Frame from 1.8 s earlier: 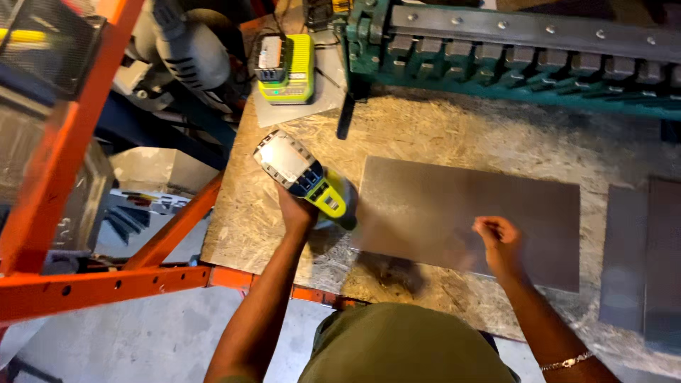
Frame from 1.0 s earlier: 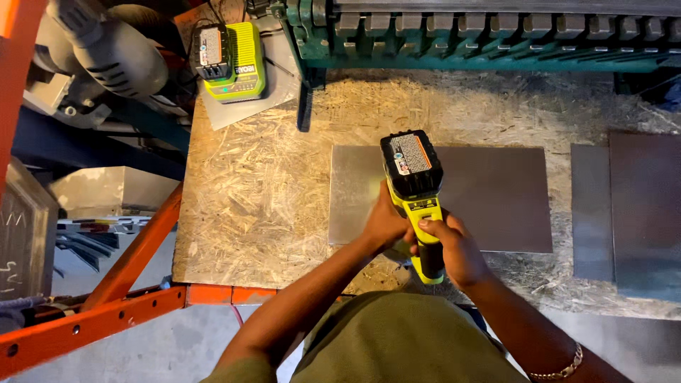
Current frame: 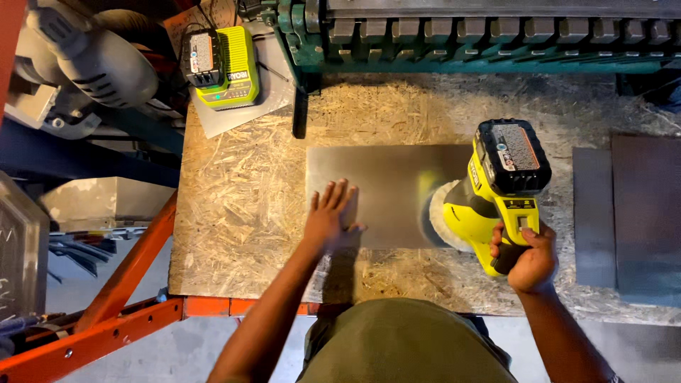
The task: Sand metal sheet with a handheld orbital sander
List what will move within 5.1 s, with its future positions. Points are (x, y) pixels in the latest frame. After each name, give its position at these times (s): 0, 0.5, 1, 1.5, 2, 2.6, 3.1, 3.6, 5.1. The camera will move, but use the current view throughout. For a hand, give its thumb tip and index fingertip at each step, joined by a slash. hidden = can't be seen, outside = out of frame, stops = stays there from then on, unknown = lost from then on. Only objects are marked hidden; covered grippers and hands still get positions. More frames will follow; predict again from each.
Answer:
yellow-green cordless orbital sander: (492, 198) (491, 200) (491, 201) (508, 202) (498, 203) (515, 201) (485, 154) (520, 154) (518, 149)
right hand: (526, 227)/(504, 221) (500, 243)/(488, 234) (496, 235)/(500, 237) (506, 229)/(501, 247) (510, 243)/(497, 240) (538, 234)/(515, 239) (500, 174)/(497, 177) (538, 174)/(535, 182) (535, 168)/(526, 177)

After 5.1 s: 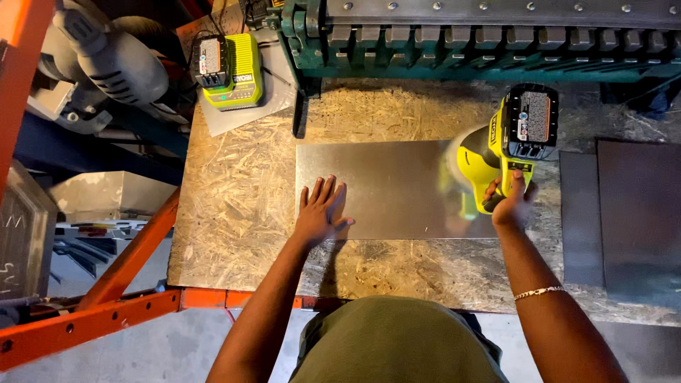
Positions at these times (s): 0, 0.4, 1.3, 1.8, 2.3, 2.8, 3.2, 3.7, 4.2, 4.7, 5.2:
yellow-green cordless orbital sander: (503, 149) (509, 180) (518, 162) (492, 146) (480, 202) (522, 195) (504, 147) (422, 149) (446, 160) (527, 160) (470, 152)
right hand: (519, 166)/(512, 176) (521, 204)/(503, 215) (537, 185)/(519, 192) (509, 166)/(507, 174) (497, 234)/(481, 241) (540, 225)/(516, 231) (515, 166)/(515, 176) (438, 170)/(440, 177) (473, 183)/(477, 188) (537, 180)/(523, 188) (475, 172)/(467, 178)

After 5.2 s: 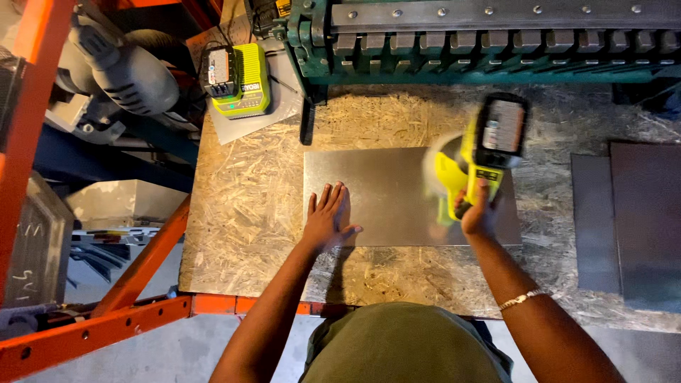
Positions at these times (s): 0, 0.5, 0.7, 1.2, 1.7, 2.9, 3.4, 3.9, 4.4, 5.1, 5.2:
yellow-green cordless orbital sander: (479, 156) (390, 153) (399, 159) (501, 158) (538, 170) (424, 178) (526, 172) (500, 181) (394, 182) (486, 185) (508, 185)
left hand: (360, 230)/(345, 187) (354, 231)/(331, 201) (341, 230)/(330, 202) (343, 231)/(331, 203) (344, 230)/(332, 203) (345, 230)/(330, 202) (345, 229)/(331, 202) (347, 229)/(332, 202) (333, 228)/(331, 201) (332, 235)/(332, 203) (332, 234)/(332, 203)
right hand: (484, 176)/(476, 183) (410, 173)/(414, 180) (424, 182)/(427, 186) (519, 179)/(521, 187) (540, 190)/(539, 195) (451, 202)/(459, 201) (539, 195)/(515, 206) (501, 207)/(479, 218) (415, 206)/(419, 213) (514, 215)/(494, 226) (533, 214)/(507, 226)

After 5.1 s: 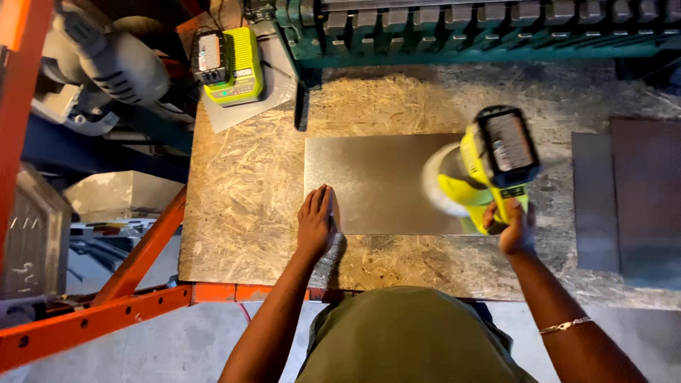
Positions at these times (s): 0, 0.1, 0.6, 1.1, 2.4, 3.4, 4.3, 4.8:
yellow-green cordless orbital sander: (485, 168) (507, 167) (533, 191) (413, 166) (562, 220) (521, 137) (493, 202) (481, 131)
right hand: (514, 198)/(494, 209) (533, 196)/(507, 209) (545, 221)/(516, 230) (431, 192)/(434, 199) (577, 261)/(547, 264) (536, 164)/(533, 170) (511, 238)/(491, 249) (491, 151)/(473, 170)

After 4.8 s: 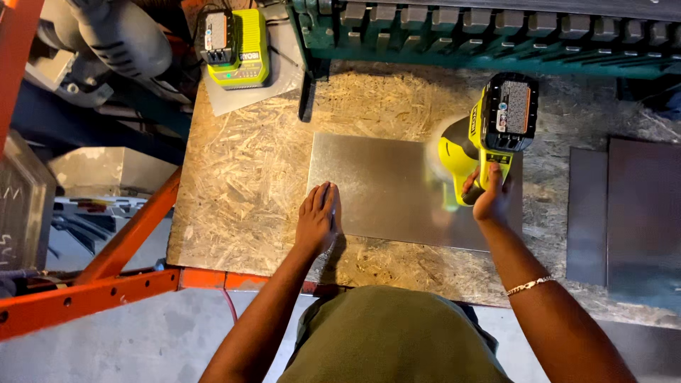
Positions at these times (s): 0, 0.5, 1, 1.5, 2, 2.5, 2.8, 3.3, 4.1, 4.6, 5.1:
yellow-green cordless orbital sander: (486, 138) (446, 209) (446, 196) (458, 140) (416, 177) (401, 217) (440, 202) (561, 175) (477, 150) (406, 135) (345, 132)
left hand: (330, 219)/(333, 188) (328, 215)/(335, 186) (331, 219)/(334, 187) (330, 219)/(336, 188) (330, 216)/(336, 187) (330, 216)/(337, 187) (330, 219)/(336, 187) (334, 220)/(334, 188) (333, 219)/(339, 189) (336, 217)/(337, 191) (339, 216)/(332, 204)
right hand: (494, 159)/(475, 176) (471, 243)/(473, 246) (478, 226)/(466, 229) (463, 165)/(447, 180) (433, 203)/(429, 214) (427, 243)/(430, 240) (472, 233)/(473, 232) (575, 198)/(547, 206) (483, 173)/(465, 186) (414, 160)/(409, 174) (354, 150)/(356, 172)

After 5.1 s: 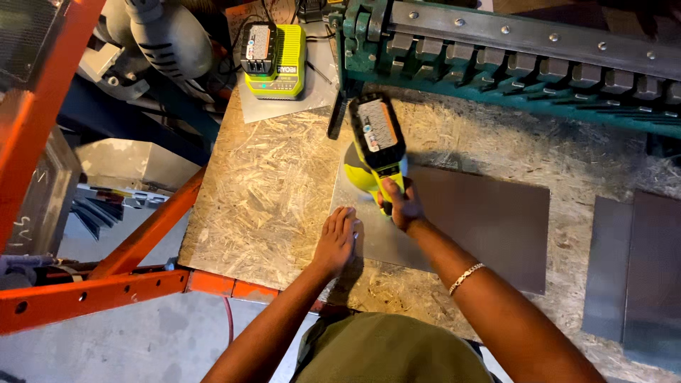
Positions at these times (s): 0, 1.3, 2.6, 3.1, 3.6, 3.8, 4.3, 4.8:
yellow-green cordless orbital sander: (375, 154) (595, 215) (412, 196) (506, 206) (561, 224) (554, 227) (435, 178) (364, 162)
left hand: (356, 235)/(350, 223) (353, 235)/(357, 215) (356, 237)/(353, 214) (355, 239)/(353, 215) (362, 244)/(360, 214) (354, 243)/(355, 217) (341, 255)/(351, 232) (346, 267)/(353, 241)
right hand: (382, 174)/(381, 195) (601, 241)/(571, 245) (441, 218)/(443, 221) (535, 236)/(512, 244) (576, 258)/(545, 266) (562, 261)/(536, 269) (448, 209)/(443, 214) (381, 193)/(381, 212)

